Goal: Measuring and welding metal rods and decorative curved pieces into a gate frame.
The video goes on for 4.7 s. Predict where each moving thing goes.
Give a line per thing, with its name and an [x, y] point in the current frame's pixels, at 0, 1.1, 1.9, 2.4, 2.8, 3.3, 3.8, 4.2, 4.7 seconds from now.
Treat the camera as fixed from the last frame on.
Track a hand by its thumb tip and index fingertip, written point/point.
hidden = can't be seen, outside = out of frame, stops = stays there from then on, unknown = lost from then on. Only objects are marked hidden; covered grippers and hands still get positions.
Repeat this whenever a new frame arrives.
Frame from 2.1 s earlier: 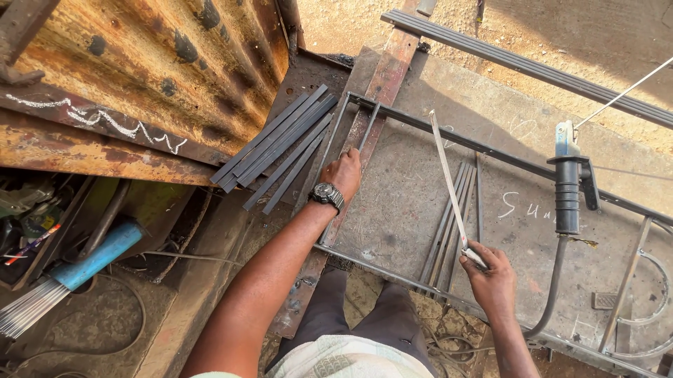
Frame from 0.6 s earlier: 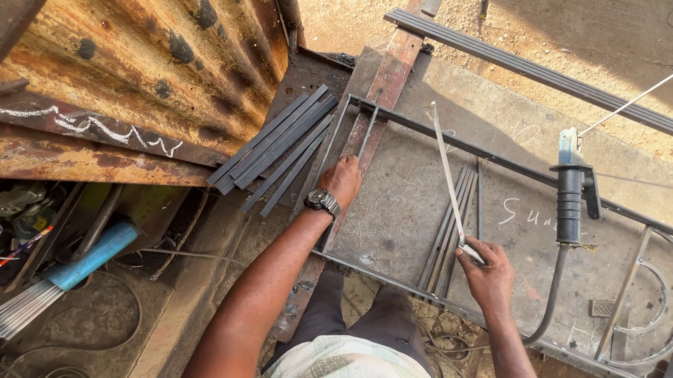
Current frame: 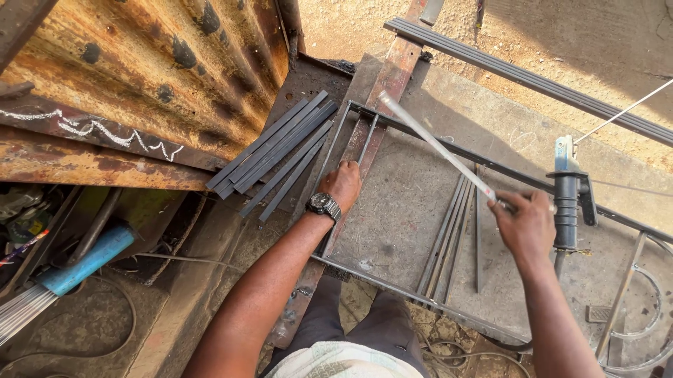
tape measure: [507, 205] [494, 152] [480, 275] [434, 288] [430, 293] [430, 293] [430, 293] [450, 286] [410, 266]
right hand: [489, 208]/[498, 200] [476, 160]/[482, 156] [476, 271]/[476, 259] [431, 292]/[433, 279] [428, 295]/[428, 283] [424, 294]/[427, 283] [423, 293]/[427, 283] [437, 289]/[440, 276] [417, 253]/[420, 240]

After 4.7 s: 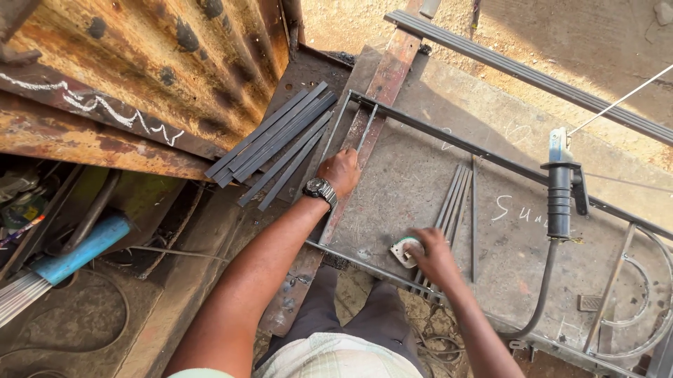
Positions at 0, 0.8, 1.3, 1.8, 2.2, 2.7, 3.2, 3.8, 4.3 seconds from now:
welding electrode holder: [560, 185] [560, 173] [544, 223] [467, 213] [458, 208] [455, 207] stops
right hand: [412, 244]/[414, 232] [542, 193]/[581, 176] [533, 245]/[545, 229] [439, 242]/[469, 221] [428, 238]/[458, 215] [427, 236]/[452, 211] [423, 238]/[446, 208] stops

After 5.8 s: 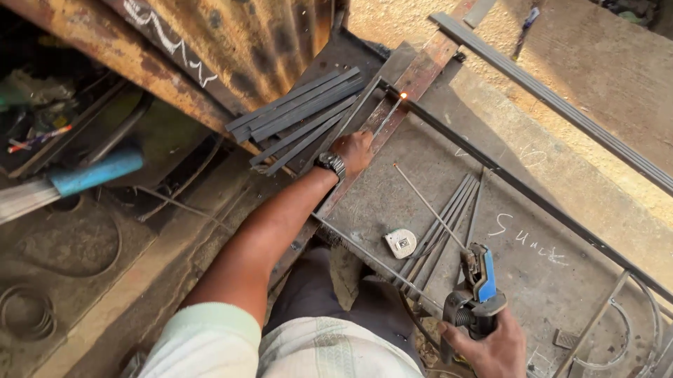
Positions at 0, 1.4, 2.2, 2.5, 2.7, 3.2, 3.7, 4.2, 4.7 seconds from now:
tape measure: [401, 243] [401, 243] [401, 243] [401, 243] [401, 243] [401, 243] [401, 243] [401, 243] [412, 265]
welding electrode holder: [481, 297] [422, 299] [420, 300] [419, 300] [420, 299] [418, 299] [429, 309] [528, 348] outside
straight metal rod: [364, 150] [350, 145] [348, 145] [348, 144] [349, 144] [348, 144] [352, 146] [367, 139] [388, 200]
left hand: [370, 150]/[365, 143] [357, 138]/[355, 133] [355, 138]/[352, 132] [354, 138]/[352, 133] [356, 138]/[353, 131] [355, 138]/[353, 131] [356, 140]/[358, 133] [366, 150]/[365, 130] [396, 261]/[396, 229]
right hand: [444, 323]/[471, 294] [413, 339]/[418, 293] [405, 339]/[417, 297] [405, 338]/[417, 294] [406, 338]/[418, 297] [404, 340]/[417, 289] [411, 346]/[421, 291] [479, 365]/[499, 337] outside

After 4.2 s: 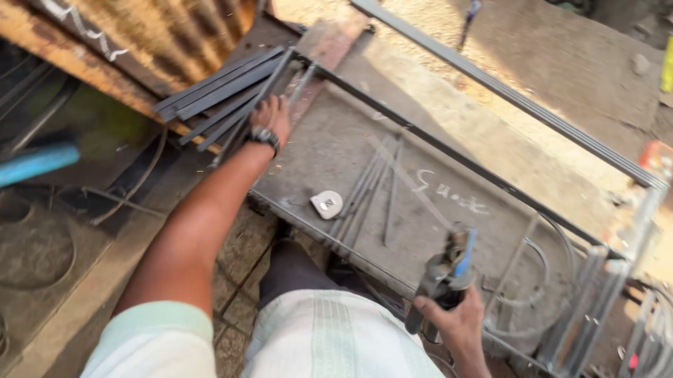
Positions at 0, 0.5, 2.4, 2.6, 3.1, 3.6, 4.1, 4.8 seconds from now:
tape measure: [327, 204] [341, 222] [411, 324] [457, 339] outside outside outside outside
welding electrode holder: [450, 275] outside hidden hidden outside stops
straight metal rod: [282, 110] [302, 159] stops
straight metal rod: [393, 192] [393, 192] [393, 192] [393, 192] [389, 211] [399, 230] [496, 291] [495, 289]
left hand: [295, 127]/[291, 109] [344, 232]/[341, 202] [406, 321]/[394, 298] [447, 332]/[434, 303] [411, 227]/[394, 212] [419, 242]/[412, 240] [518, 311]/[510, 297] [518, 309]/[510, 294]
right hand: [415, 305]/[434, 277] outside unknown

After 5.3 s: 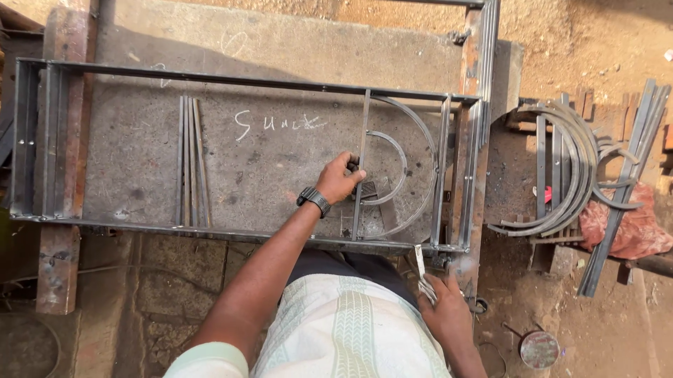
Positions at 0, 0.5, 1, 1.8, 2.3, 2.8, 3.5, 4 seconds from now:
tape measure: [428, 291] [494, 375] [557, 166] [518, 108] [524, 123] [502, 248] [490, 241] [507, 205]
right hand: [421, 297]/[429, 278] [477, 367]/[484, 352] [532, 173]/[540, 170] [498, 119]/[498, 108] [505, 139]/[504, 132] [496, 254]/[489, 244] [492, 254]/[478, 238] [501, 199]/[509, 191]

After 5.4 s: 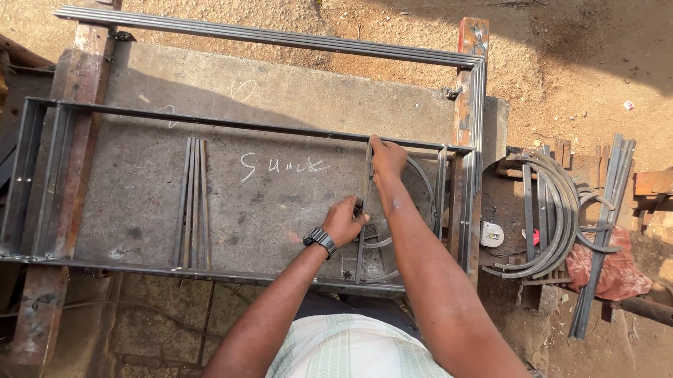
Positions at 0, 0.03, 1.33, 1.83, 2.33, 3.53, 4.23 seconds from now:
welding electrode holder: [489, 356] [489, 356] [489, 356] [482, 334] outside [416, 266] [414, 260]
right hand: [374, 136]/[374, 145] [374, 136]/[374, 145] [500, 305]/[505, 317] [471, 327]/[465, 327] outside/[568, 366] [382, 285]/[415, 254] [381, 284]/[417, 248]

